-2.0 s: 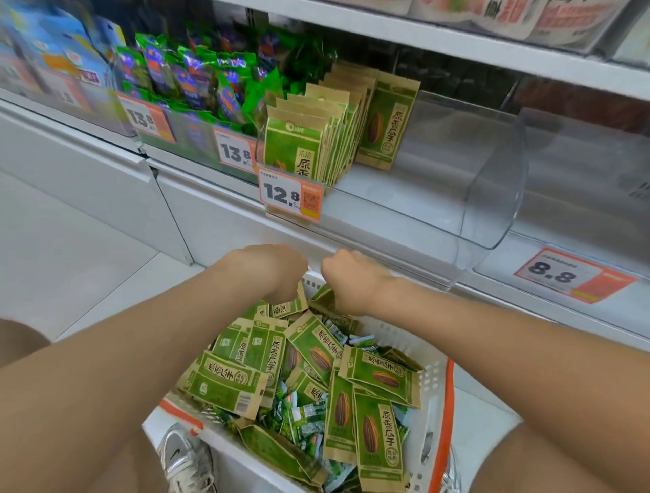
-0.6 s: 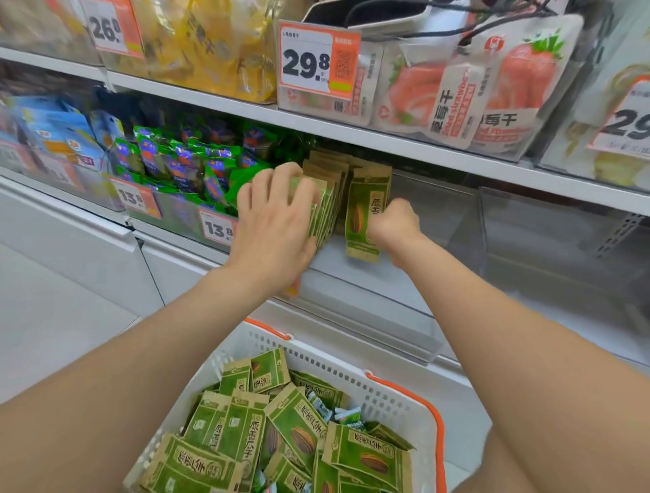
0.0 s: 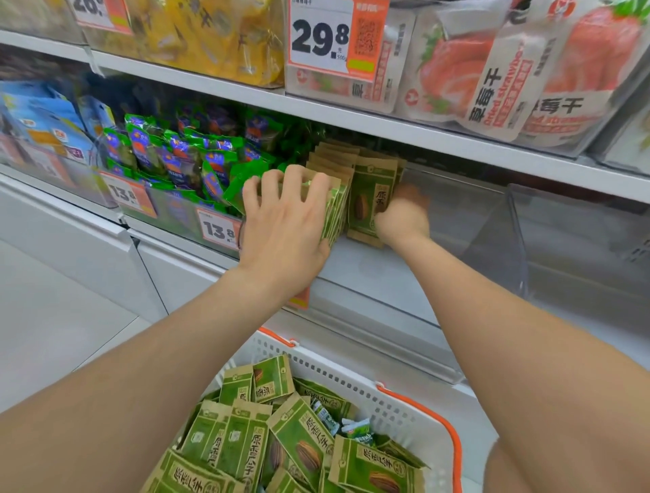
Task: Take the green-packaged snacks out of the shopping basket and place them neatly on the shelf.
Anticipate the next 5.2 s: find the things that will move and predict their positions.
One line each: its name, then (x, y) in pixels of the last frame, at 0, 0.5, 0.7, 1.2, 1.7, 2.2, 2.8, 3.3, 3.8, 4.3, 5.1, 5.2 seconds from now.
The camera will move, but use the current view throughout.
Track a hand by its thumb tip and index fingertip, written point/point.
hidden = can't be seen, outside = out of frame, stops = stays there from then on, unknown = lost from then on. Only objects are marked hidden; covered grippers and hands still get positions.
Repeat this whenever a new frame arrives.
green sunflower seed packet: (371, 201) (365, 225) (361, 241) (370, 260) (370, 260) (370, 260) (370, 260) (370, 260) (370, 260) (370, 260) hidden hidden
green sunflower seed packet: outside outside outside outside outside outside (361, 371) (351, 287) (340, 260) (383, 212) (368, 222) (374, 211)
left hand: (319, 241)/(317, 190) (336, 248)/(348, 214) (361, 292)/(337, 296) outside/(306, 488) outside outside (344, 291)/(320, 301) (308, 235)/(284, 191) (319, 220)/(324, 236) (328, 215)/(334, 199) (330, 241)/(341, 209) (328, 241)/(340, 212)
right hand: (384, 209)/(396, 196) (381, 229)/(387, 227) (385, 241)/(389, 247) (395, 430)/(416, 449) (394, 452)/(415, 471) (406, 419)/(433, 438) (343, 294)/(369, 261) (377, 271)/(354, 239) (367, 233)/(350, 252) (410, 200)/(403, 228) (359, 225)/(377, 223) (373, 217)/(398, 201)

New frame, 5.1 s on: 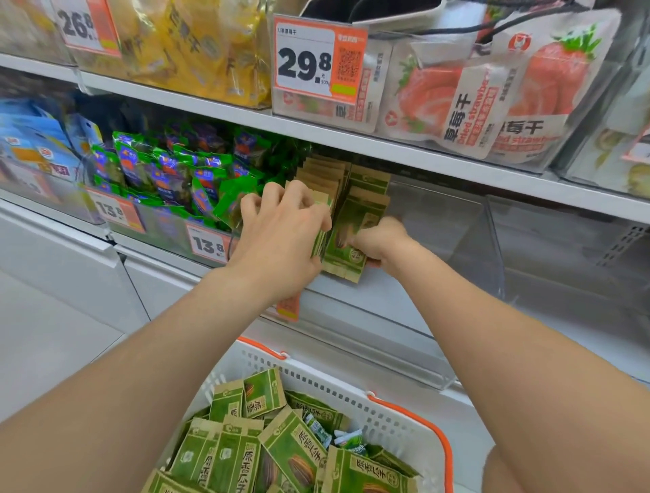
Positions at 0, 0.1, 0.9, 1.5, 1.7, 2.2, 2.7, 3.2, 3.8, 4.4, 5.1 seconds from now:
green sunflower seed packet: (354, 234) (361, 223) (358, 214) (364, 214) (364, 214) (364, 214) (364, 214) (364, 214) (364, 214) hidden hidden
green sunflower seed packet: outside outside outside outside outside outside outside (403, 451) (354, 265) (357, 266) (355, 224)
left hand: (318, 253)/(328, 222) (316, 254)/(327, 226) (314, 256)/(323, 232) (324, 324)/(322, 311) (308, 475)/(319, 415) outside outside (365, 370)/(354, 349) (323, 276)/(312, 279) (332, 255)/(331, 238) (324, 280)/(306, 221)
right hand: (346, 237)/(364, 234) (359, 228)/(383, 213) (346, 216)/(385, 212) (362, 260)/(361, 272) (351, 372)/(370, 379) (362, 486)/outside (373, 458)/(387, 474) (335, 347)/(363, 338) (386, 239)/(399, 220) (362, 256)/(362, 243) (360, 221)/(374, 222)

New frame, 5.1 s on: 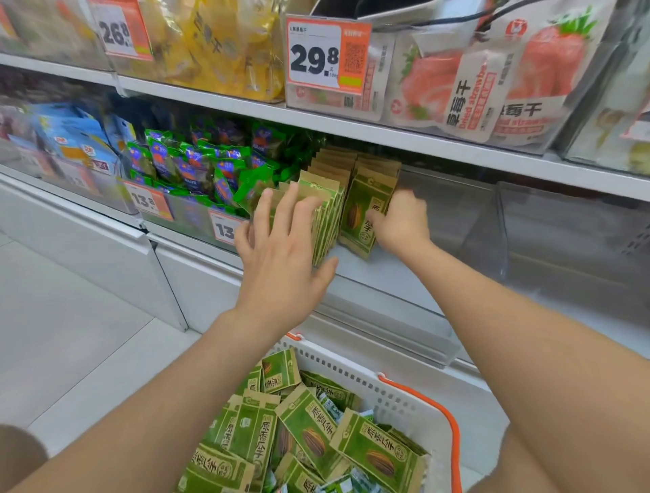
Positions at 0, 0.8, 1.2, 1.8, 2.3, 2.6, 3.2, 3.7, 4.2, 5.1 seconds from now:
green sunflower seed packet: outside outside outside outside (312, 393) (335, 288) (354, 205) (366, 233) (362, 212) (358, 214)
left hand: (333, 260)/(316, 205) (328, 276)/(315, 266) (295, 492)/(283, 475) outside (326, 365)/(306, 392) (328, 249)/(337, 276) (327, 190)/(344, 201) (347, 187)/(351, 197) (321, 229)/(305, 183) (331, 232)/(324, 200)
right hand: (370, 209)/(384, 209) (381, 217)/(388, 226) (320, 371)/(325, 376) (332, 452)/(323, 440) (315, 394)/(307, 343) (331, 248)/(333, 266) (362, 233)/(364, 211) (369, 224)/(365, 213) (374, 209)/(381, 212) (371, 227)/(390, 228)

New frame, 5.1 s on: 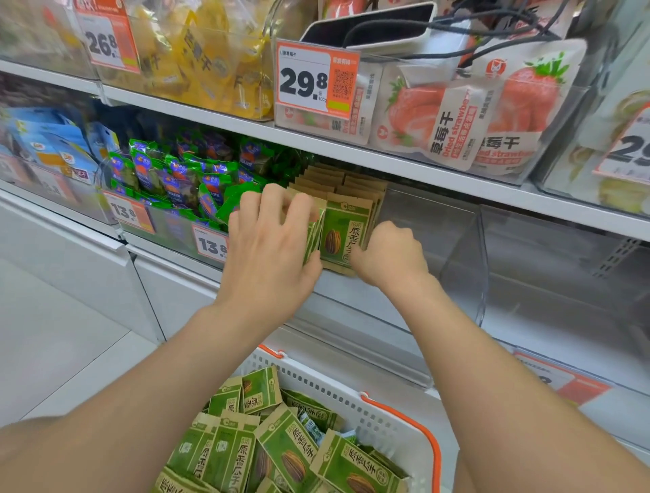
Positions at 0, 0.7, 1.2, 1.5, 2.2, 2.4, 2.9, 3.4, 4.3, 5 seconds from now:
green sunflower seed packet: outside outside outside (254, 463) (317, 284) (313, 269) (355, 219) (337, 243) (338, 252) (338, 252)
green sunflower seed packet: (232, 452) (232, 452) (232, 452) (232, 452) (232, 452) (232, 452) (232, 452) (232, 452) (232, 452) outside
left hand: (317, 254)/(310, 221) (211, 476)/(214, 473) (210, 490)/(213, 486) (278, 393)/(281, 402) (285, 264)/(313, 279) (286, 265)/(303, 261) (289, 272)/(303, 255) (285, 281)/(308, 280) (243, 423)/(248, 416) (223, 471)/(249, 408)
right hand: (357, 247)/(376, 249) (296, 436)/(304, 439) (276, 454)/(279, 459) (277, 404)/(289, 396) (318, 268)/(335, 239) (314, 271)/(323, 258) (363, 236)/(378, 224) (344, 249)/(359, 245) (272, 386)/(288, 379) (289, 400)/(296, 401)

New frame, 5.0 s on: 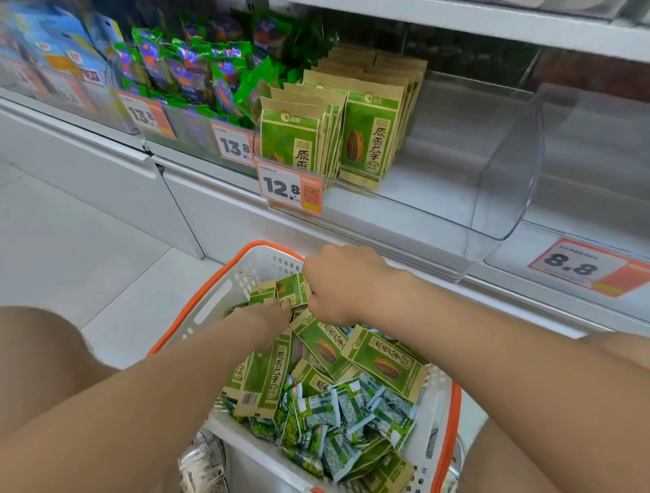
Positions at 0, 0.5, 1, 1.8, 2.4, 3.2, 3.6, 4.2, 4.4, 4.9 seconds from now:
green sunflower seed packet: (265, 372) (300, 321) (342, 202) (381, 110) (361, 138) (372, 145) stops
green sunflower seed packet: (323, 344) (323, 344) (323, 344) (323, 344) (323, 344) (323, 344) (338, 349) (341, 330) (373, 315) (380, 166)
left hand: (266, 349)/(284, 304) (290, 286)/(293, 290) (299, 144)/(308, 164) (307, 170)/(326, 151) (309, 181)/(328, 165) (307, 333)/(310, 325) (301, 342)/(335, 314) (332, 314)/(340, 307) (361, 287)/(353, 261) (358, 197)/(354, 165)
right hand: (321, 286)/(327, 283) (349, 298)/(355, 300) (344, 162)/(345, 177) (401, 112)/(412, 114) (376, 132)/(395, 128) (355, 287)/(360, 287) (386, 313)/(380, 306) (384, 294)/(397, 297) (352, 296)/(385, 283) (375, 151)/(376, 159)

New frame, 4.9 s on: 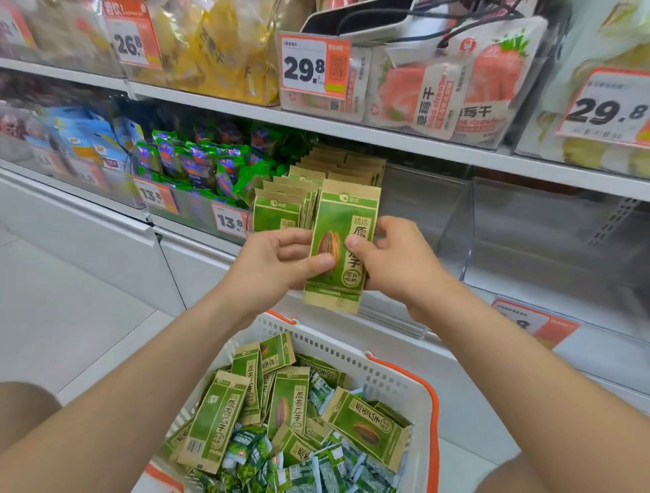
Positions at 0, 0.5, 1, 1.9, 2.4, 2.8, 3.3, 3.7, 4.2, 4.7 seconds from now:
green sunflower seed packet: (341, 247) (353, 184) (329, 227) (331, 227) (331, 227) (331, 227) (331, 227) (331, 227) hidden hidden
green sunflower seed packet: (366, 428) (366, 428) (366, 428) (366, 428) (374, 443) (371, 379) (350, 267) (355, 196) (322, 232) (315, 238)
left hand: (329, 267)/(327, 242) (309, 249)/(304, 223) (298, 255)/(303, 244) (326, 412)/(349, 396) (352, 428)/(351, 406) (353, 361)/(349, 357) (327, 249)/(333, 252) (300, 226)/(306, 222) (286, 259)/(296, 240) (287, 298)/(271, 309)
right hand: (341, 233)/(343, 238) (363, 189)/(373, 181) (333, 224)/(352, 227) (389, 382)/(383, 374) (400, 383)/(399, 379) (376, 366)/(394, 365) (350, 245)/(349, 240) (359, 200)/(364, 181) (330, 228)/(345, 228) (316, 226)/(327, 226)

